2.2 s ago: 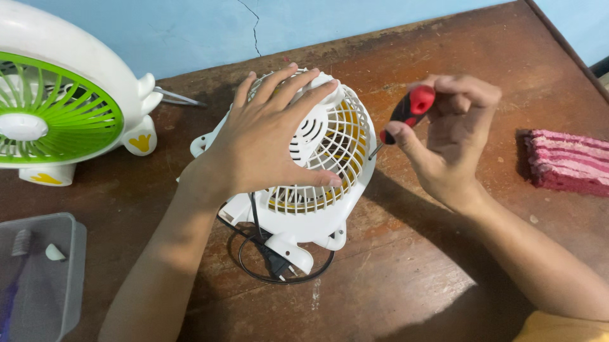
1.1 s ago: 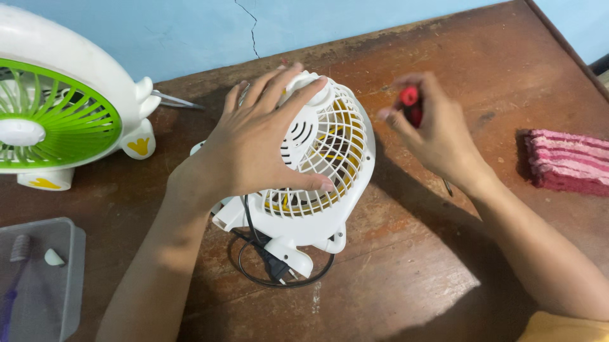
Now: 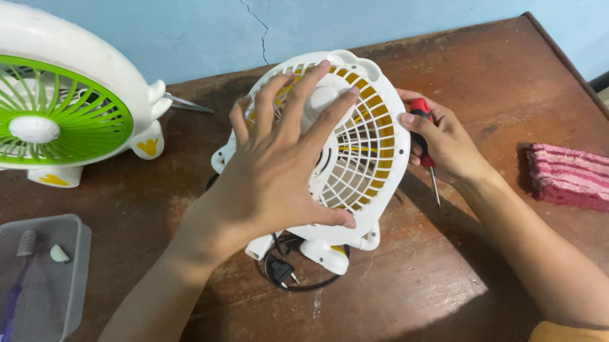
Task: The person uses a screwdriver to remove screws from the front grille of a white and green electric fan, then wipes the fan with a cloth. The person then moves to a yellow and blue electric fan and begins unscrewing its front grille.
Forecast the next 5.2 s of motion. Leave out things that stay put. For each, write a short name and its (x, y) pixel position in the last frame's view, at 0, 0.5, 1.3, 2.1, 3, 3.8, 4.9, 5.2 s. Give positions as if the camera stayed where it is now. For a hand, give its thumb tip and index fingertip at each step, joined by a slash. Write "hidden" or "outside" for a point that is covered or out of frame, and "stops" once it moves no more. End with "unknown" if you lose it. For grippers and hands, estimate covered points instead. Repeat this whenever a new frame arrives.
white and yellow electric fan: (316, 152) (317, 183) (315, 186) (316, 187) (314, 187) stops
red and black screwdriver: (425, 147) (417, 154) (464, 143) (438, 149) (433, 149) (440, 148) (431, 148) (427, 148)
left hand: (345, 237)/(351, 98) (373, 236)/(358, 114) (360, 231)/(352, 117) (363, 233)/(357, 117) (367, 231)/(366, 122) stops
right hand: (402, 117)/(387, 97) (387, 129)/(375, 128) (469, 141)/(500, 123) (420, 158)/(453, 127) (429, 160)/(467, 123) (429, 156)/(479, 129) (427, 152)/(462, 117) (421, 155)/(456, 116)

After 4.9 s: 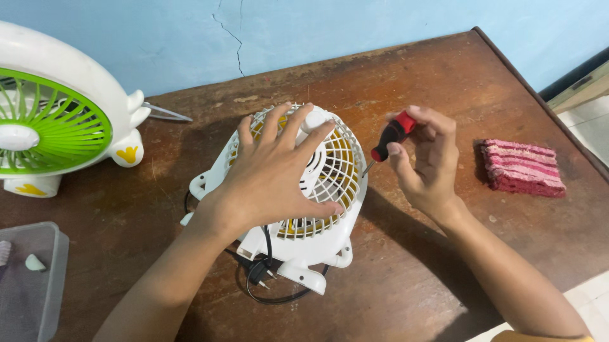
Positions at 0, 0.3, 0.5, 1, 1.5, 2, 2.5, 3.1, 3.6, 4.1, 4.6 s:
white and yellow electric fan: (284, 184) (283, 185) (283, 184) (285, 184) (283, 183) (286, 181) (286, 179) (287, 168) (288, 169) (292, 163) (291, 160)
red and black screwdriver: (389, 141) (385, 141) (389, 142) (396, 148) (389, 137) (390, 142) (378, 182) (353, 202) (344, 204) (433, 153) (419, 139)
left hand: (336, 222)/(329, 123) (336, 222)/(331, 122) (336, 222)/(331, 123) (337, 222)/(332, 123) (336, 220)/(332, 122) (332, 225)/(336, 129) (312, 226)/(343, 186) (275, 192)/(321, 173) (300, 240)/(329, 167) (274, 198)/(319, 155) (291, 218)/(313, 161)
right hand: (387, 145)/(413, 112) (382, 148)/(408, 111) (380, 152)/(411, 113) (385, 145)/(418, 114) (388, 143)/(408, 113) (370, 156)/(410, 123) (369, 202)/(397, 170) (360, 222)/(368, 190) (346, 226)/(358, 192) (450, 153)/(509, 126) (424, 140)/(469, 120)

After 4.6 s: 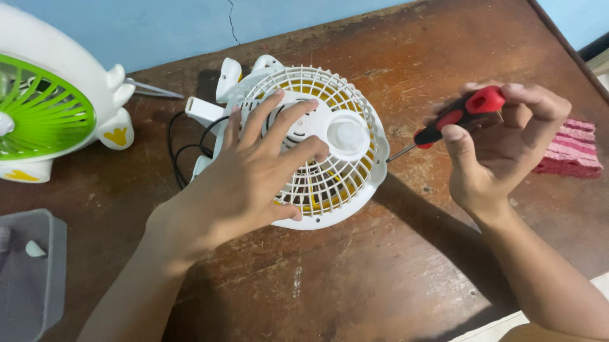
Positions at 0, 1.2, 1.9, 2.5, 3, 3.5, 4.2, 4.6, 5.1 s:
red and black screwdriver: (442, 125) (410, 137) (415, 129) (412, 127) (412, 128) (410, 127) (414, 125) (417, 131) (420, 133)
left hand: (293, 213)/(319, 150) (343, 218)/(326, 111) (373, 145)/(369, 118) (369, 145)/(376, 128) (370, 156)/(366, 100) stops
right hand: (449, 126)/(508, 104) (389, 145)/(449, 118) (405, 138)/(447, 102) (407, 140)/(445, 102) (415, 132)/(448, 102) (398, 140)/(438, 104) (426, 127)/(450, 98) (446, 118)/(458, 107) (420, 131)/(453, 103)

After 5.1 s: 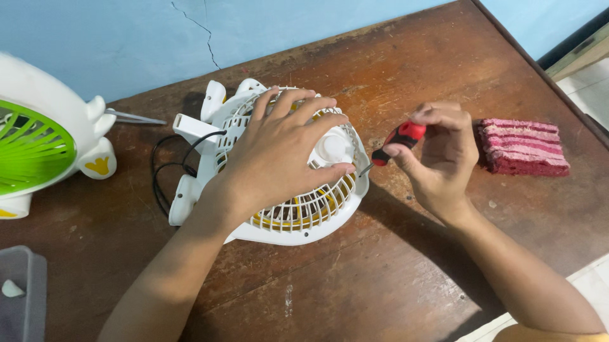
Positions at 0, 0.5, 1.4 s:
red and black screwdriver: (392, 147) (385, 152) (379, 161)
left hand: (352, 173)/(339, 120) (337, 189)/(337, 116) (336, 191)/(341, 116)
right hand: (393, 145)/(419, 118) (383, 156)/(409, 123) (370, 176)/(390, 136)

